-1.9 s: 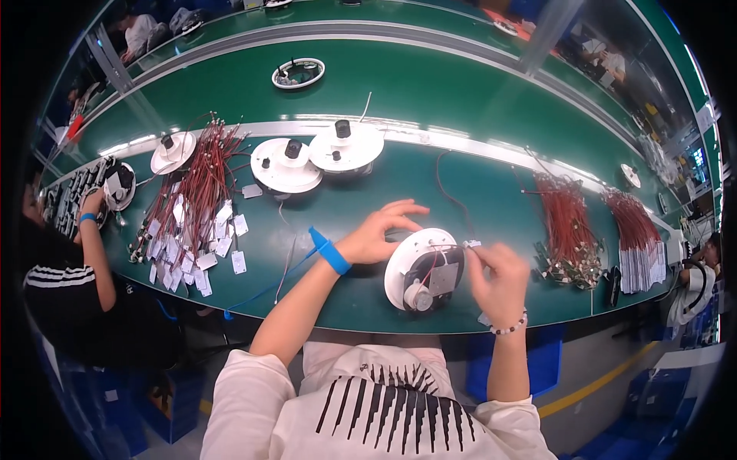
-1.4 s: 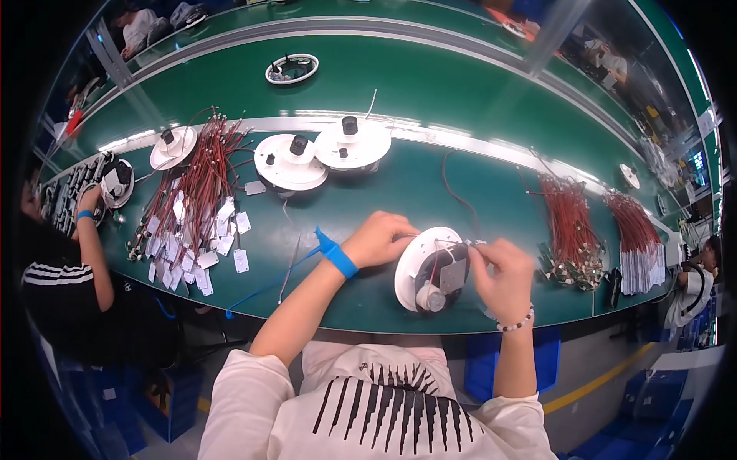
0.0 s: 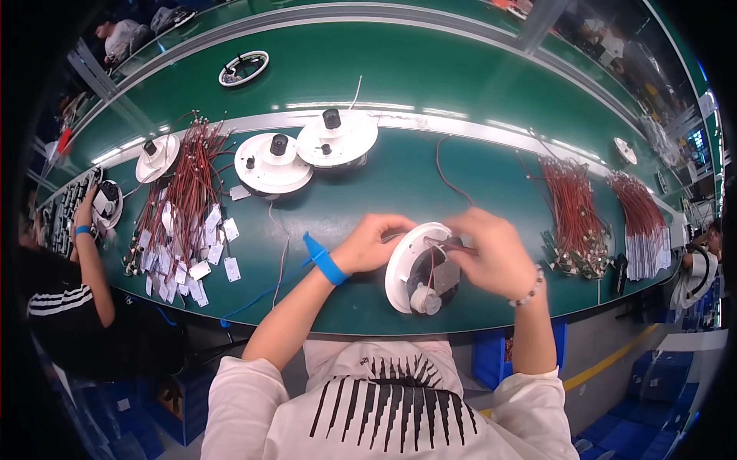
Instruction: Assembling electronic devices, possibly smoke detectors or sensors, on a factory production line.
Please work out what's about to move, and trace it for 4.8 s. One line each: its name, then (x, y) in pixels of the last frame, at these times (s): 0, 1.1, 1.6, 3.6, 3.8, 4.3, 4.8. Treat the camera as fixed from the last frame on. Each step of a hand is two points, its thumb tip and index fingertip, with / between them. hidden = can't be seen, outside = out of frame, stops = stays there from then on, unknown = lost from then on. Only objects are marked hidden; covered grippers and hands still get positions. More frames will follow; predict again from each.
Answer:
white round device housing with motor: (421, 269) (425, 273) (423, 272) (133, 201) (135, 208) stops
white round device housing with motor: (273, 164) (273, 164) (273, 164) (273, 164) (273, 164) (259, 169) (388, 257)
red wire with white tag: (449, 245) (447, 242) (430, 251) hidden hidden hidden hidden
left hand: (413, 239)/(422, 231) (398, 248)/(406, 245) (405, 254)/(409, 246) (145, 209)/(136, 213) (156, 217)/(145, 220) (253, 205)/(239, 184) (337, 257)/(355, 239)
right hand: (456, 252)/(452, 233) (458, 257)/(461, 220) (450, 247)/(451, 223) (458, 281)/(455, 277) (452, 286)/(450, 284) (450, 296)/(447, 294) (431, 257)/(431, 226)

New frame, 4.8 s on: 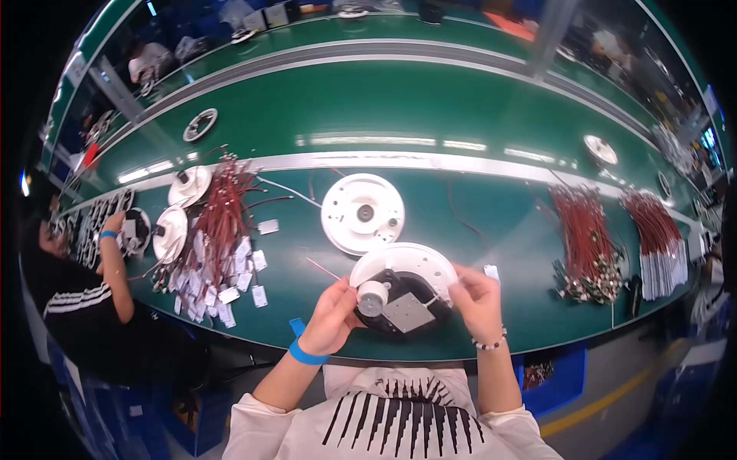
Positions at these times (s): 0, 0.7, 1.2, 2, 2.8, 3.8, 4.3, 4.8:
white round device housing with motor: (403, 290) (429, 291) (428, 288) (412, 311) (414, 310) (417, 317) (427, 316) (429, 314)
left hand: (357, 288)/(374, 273) (402, 294)/(417, 295) (440, 324)/(443, 317) (414, 274)/(411, 272) (409, 279)/(421, 273) (367, 255)/(368, 263) (271, 201)/(268, 210) (205, 186)/(203, 191)
right hand: (443, 289)/(443, 261) (448, 312)/(449, 304) (448, 319)/(448, 305) (455, 303)/(456, 303) (443, 291)/(439, 283) (439, 286)/(434, 294) (442, 294)/(442, 290) (471, 285)/(469, 270)

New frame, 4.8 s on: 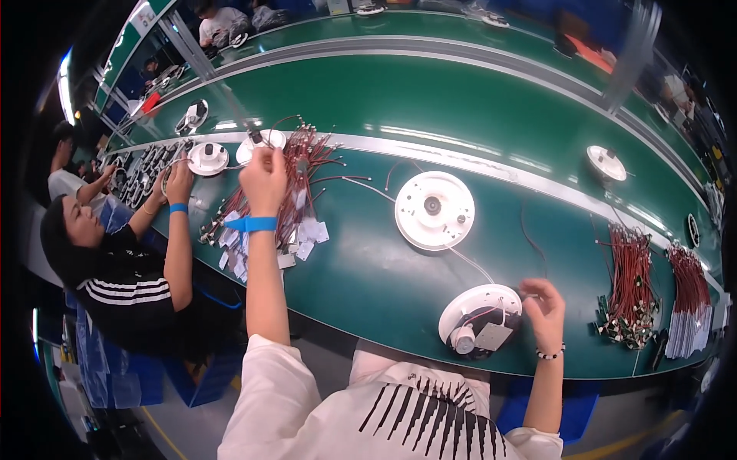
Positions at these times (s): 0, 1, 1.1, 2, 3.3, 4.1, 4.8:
red wire with white tag: (267, 161) (264, 181) (247, 185) (241, 211) (504, 349) (553, 329) (522, 313)
red wire with small circuit board: hidden hidden hidden (612, 300) (526, 305) (552, 317) (518, 307)
left hand: (275, 151)/(272, 156) (243, 172)/(245, 173) (230, 182)/(233, 180) (224, 197)/(229, 184) (492, 370)/(483, 372) (496, 272)/(501, 283) (493, 279)/(477, 289)
right hand: (524, 299)/(524, 284) (606, 326)/(602, 318) (607, 325)/(604, 319) (597, 317)/(614, 316) (500, 369)/(496, 339) (555, 325)/(551, 323) (521, 311)/(524, 313)

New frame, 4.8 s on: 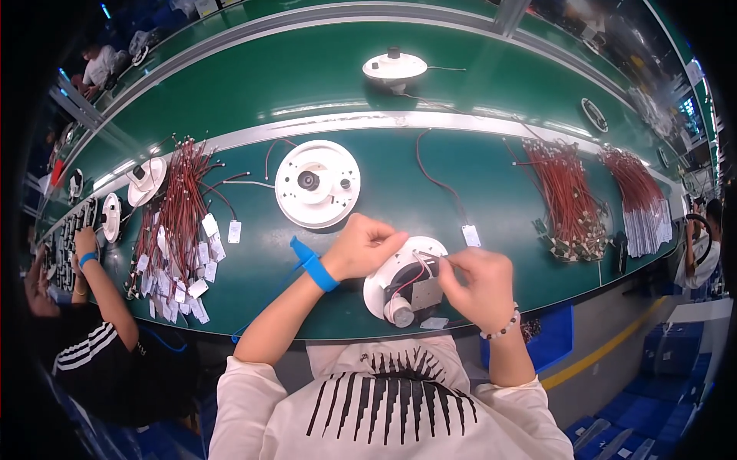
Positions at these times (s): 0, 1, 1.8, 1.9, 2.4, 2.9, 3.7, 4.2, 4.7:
white round device housing with motor: (407, 282) (411, 280) (414, 278) (414, 278) (414, 278) (419, 280) (419, 277) (424, 282) (424, 276)
red wire with white tag: (447, 264) (437, 259) (436, 253) (432, 254) (430, 253) (435, 251) (432, 255) stops
red wire with small circuit board: (440, 259) (431, 255) (431, 250) (428, 251) stops
left hand: (404, 236)/(392, 251) (401, 236)/(400, 244) (402, 235)/(387, 252) (402, 236)/(387, 253) (402, 237)/(388, 253) (406, 239)/(396, 254) (405, 239)/(395, 253) (406, 241)/(414, 248) (402, 241)/(408, 245)
right hand: (444, 263)/(449, 264) (439, 261)/(440, 256) (438, 257)/(441, 256) (433, 258)/(441, 260) (428, 253)/(432, 248) (425, 255)/(427, 248) (427, 253)/(431, 249) (429, 248)/(431, 236) (435, 251)/(435, 248)

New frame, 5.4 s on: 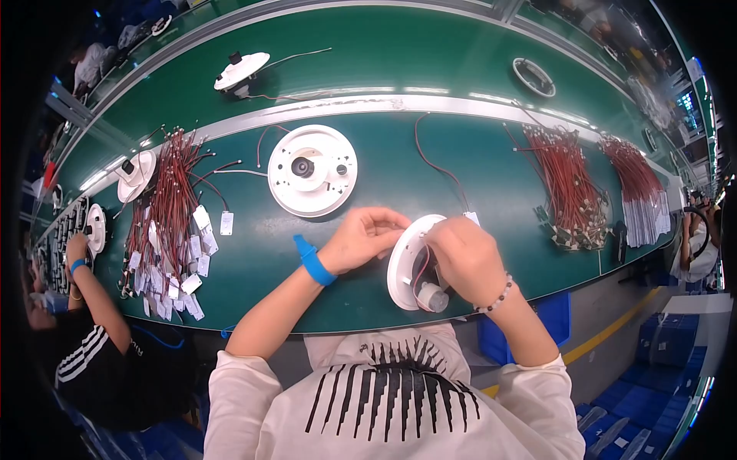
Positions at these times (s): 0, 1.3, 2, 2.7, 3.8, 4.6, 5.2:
white round device housing with motor: (420, 263) (426, 264) (423, 269) (422, 274) (417, 275) (99, 234) (121, 229)
red wire with white tag: (428, 240) (414, 236) (396, 229) (422, 246) (421, 237) hidden hidden
red wire with small circuit board: (425, 237) (409, 233) (387, 226) hidden hidden hidden hidden
left hand: (406, 232)/(413, 227) (403, 236)/(415, 230) (342, 218)/(347, 216) (377, 241)/(383, 203) (413, 231)/(414, 239) (122, 227)/(117, 234) (229, 186)/(221, 170)
right hand: (440, 242)/(437, 237) (436, 236)/(435, 234) (431, 224)/(422, 227) (436, 220)/(424, 222) (456, 245)/(459, 239) (436, 259)/(436, 248) (439, 259)/(438, 252)

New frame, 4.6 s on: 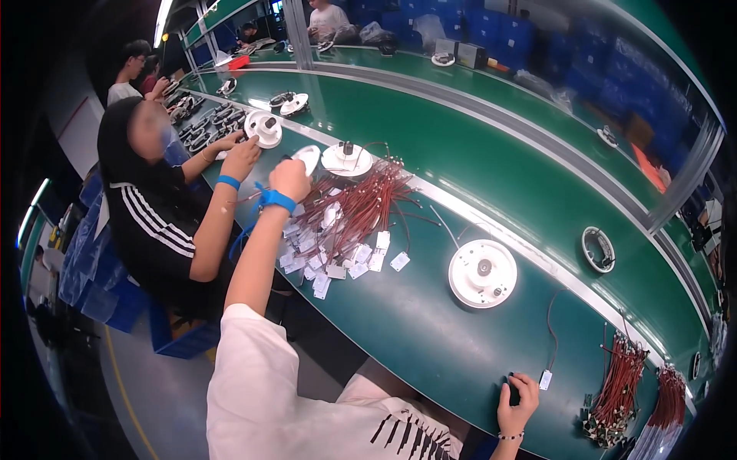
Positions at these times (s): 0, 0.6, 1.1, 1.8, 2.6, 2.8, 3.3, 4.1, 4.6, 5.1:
white round device housing with motor: (302, 164) (342, 174) stops
white round device housing with motor: (263, 129) (263, 129) (389, 239) (466, 327) (469, 373) (480, 367) (481, 366) (500, 392) (502, 378) (501, 381)
left hand: (314, 179)/(305, 177) (435, 243)/(440, 229) (429, 284)/(440, 267) (446, 309)/(446, 297) (422, 386)/(444, 369) (449, 366)/(459, 362) (476, 338)/(486, 328) (516, 372)/(522, 367) (504, 359)/(508, 352) (521, 368)/(542, 350)
right hand: (508, 388)/(514, 381) (512, 388)/(515, 383) (518, 403)/(519, 399) (474, 398)/(512, 368) (522, 365)/(522, 361) (514, 367)/(514, 355) (480, 367)/(479, 359) (540, 384)/(548, 368) (539, 388)/(540, 386) (538, 381)/(537, 377)

